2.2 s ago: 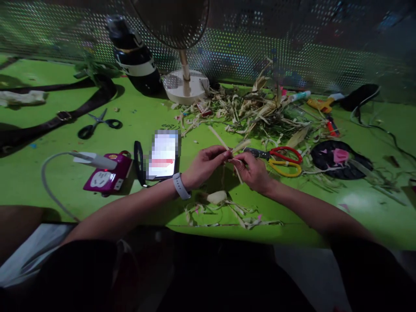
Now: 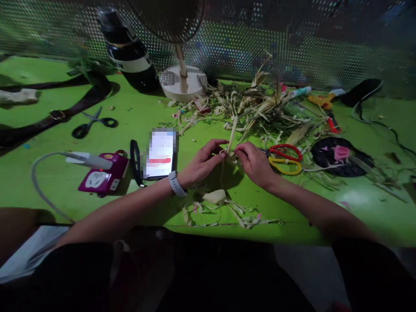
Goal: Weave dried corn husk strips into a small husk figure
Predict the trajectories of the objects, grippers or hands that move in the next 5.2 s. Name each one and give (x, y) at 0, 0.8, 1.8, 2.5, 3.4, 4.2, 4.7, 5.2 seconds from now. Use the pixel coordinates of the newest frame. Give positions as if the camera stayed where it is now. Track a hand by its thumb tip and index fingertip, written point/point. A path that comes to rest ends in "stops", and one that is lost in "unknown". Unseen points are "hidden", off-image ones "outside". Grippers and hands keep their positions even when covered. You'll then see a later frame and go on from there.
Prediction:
woven corn husk strip figure: (229, 153) (224, 149) (220, 148) (225, 152) (227, 151) (227, 153) (226, 149) (225, 149)
left hand: (227, 157)/(229, 146) (227, 150)/(228, 146) (222, 146)/(218, 142) (225, 150)/(222, 144) (226, 152)/(224, 148) (229, 155)/(227, 151) (227, 154)/(227, 146) (227, 154)/(225, 146)
right hand: (235, 151)/(234, 153) (230, 158)/(232, 147) (231, 167)/(226, 164) (229, 163)/(232, 155) (233, 158)/(235, 161) (232, 157)/(232, 161) (238, 150)/(242, 157) (232, 167)/(224, 166)

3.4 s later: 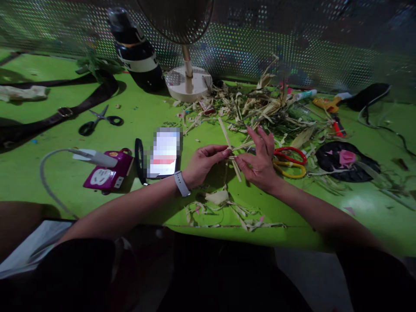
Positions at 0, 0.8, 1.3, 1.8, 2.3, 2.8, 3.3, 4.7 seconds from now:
right hand: (238, 159)/(239, 162) (236, 158)/(236, 162) (243, 151)/(247, 158) (236, 168)/(228, 167) (238, 161)/(235, 159) (238, 159)/(236, 158) (235, 169)/(228, 170) (242, 153)/(239, 148)

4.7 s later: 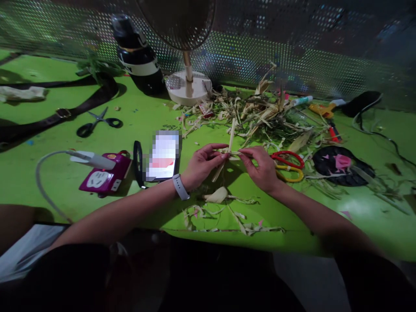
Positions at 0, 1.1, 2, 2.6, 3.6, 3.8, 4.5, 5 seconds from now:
woven corn husk strip figure: (229, 153) (226, 154) (226, 155) (226, 155) (221, 151) (221, 151) (227, 160) (229, 159)
left hand: (229, 158)/(228, 148) (230, 159)/(220, 152) (229, 158)/(228, 153) (227, 153)/(227, 155) (225, 149)/(224, 150) (225, 148)/(223, 152) (232, 167)/(235, 161) (227, 163)/(231, 157)
right hand: (241, 157)/(238, 152) (234, 168)/(233, 167) (241, 163)/(240, 162) (244, 161)/(241, 160) (238, 161)/(239, 167) (231, 171)/(233, 172) (236, 166)/(233, 166) (235, 164)/(235, 165)

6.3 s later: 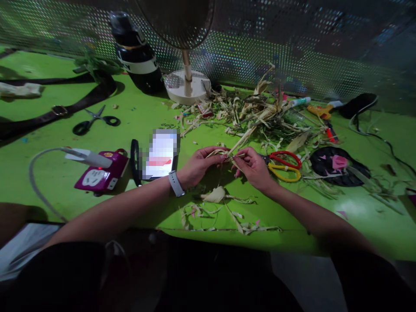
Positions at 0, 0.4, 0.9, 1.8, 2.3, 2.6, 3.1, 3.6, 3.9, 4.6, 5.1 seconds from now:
woven corn husk strip figure: (229, 155) (223, 152) (228, 158) (224, 154) (228, 158) (229, 156) (229, 152) (229, 158) (229, 158) (229, 161) (236, 172)
left hand: (228, 158)/(229, 151) (226, 153)/(222, 146) (228, 168)/(234, 162) (226, 154)/(224, 149) (226, 167)/(232, 164) (228, 161)/(233, 161) (229, 156)/(225, 152) (231, 160)/(228, 159) (231, 164)/(230, 161) (225, 173)/(230, 174) (239, 180)/(236, 183)
right hand: (233, 159)/(237, 158) (229, 166)/(233, 147) (233, 163)/(233, 162) (228, 166)/(231, 157) (234, 166)/(231, 165) (233, 164)/(233, 164) (239, 155)/(245, 145) (237, 156)/(234, 159) (230, 161)/(235, 152) (230, 164)/(234, 156) (233, 156)/(239, 161)

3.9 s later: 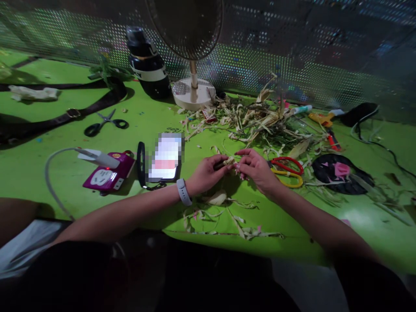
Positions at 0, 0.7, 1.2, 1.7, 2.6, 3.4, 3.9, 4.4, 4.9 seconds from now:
woven corn husk strip figure: (232, 162) (232, 165) (239, 175) (235, 165) (231, 160) (226, 158) (236, 176) (233, 169) (233, 168)
left hand: (234, 168)/(233, 165) (228, 177)/(233, 178) (241, 184)/(239, 187) (241, 170)/(235, 173) (236, 166)/(234, 161) (233, 160)/(230, 162) (245, 188)/(244, 189) (240, 169)/(238, 180) (237, 164)/(237, 174)
right hand: (233, 164)/(238, 156) (232, 168)/(237, 160) (236, 160)/(242, 165) (240, 158)/(249, 171) (222, 177)/(226, 175) (228, 170)/(233, 179) (238, 164)/(248, 178) (241, 159)/(246, 180) (251, 152)/(255, 168)

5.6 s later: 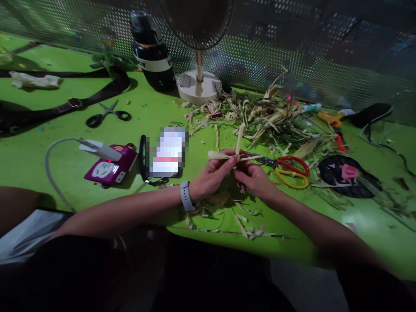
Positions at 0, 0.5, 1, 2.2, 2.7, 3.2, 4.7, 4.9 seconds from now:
woven corn husk strip figure: (237, 157) (234, 157) (237, 165) (238, 165) (236, 152) (234, 156) (240, 160) (238, 163)
left hand: (239, 159)/(241, 154) (239, 159)/(239, 158) (245, 170)/(244, 174) (243, 163)/(240, 172) (236, 153)/(241, 154) (237, 156)/(233, 154) (240, 164)/(246, 157) (240, 165)/(246, 162)
right hand: (229, 174)/(231, 169) (227, 176)/(235, 184) (247, 160)/(255, 174) (251, 162)/(255, 174) (275, 136)/(264, 154) (231, 173)/(239, 183) (243, 166)/(236, 166) (246, 167)/(240, 168)

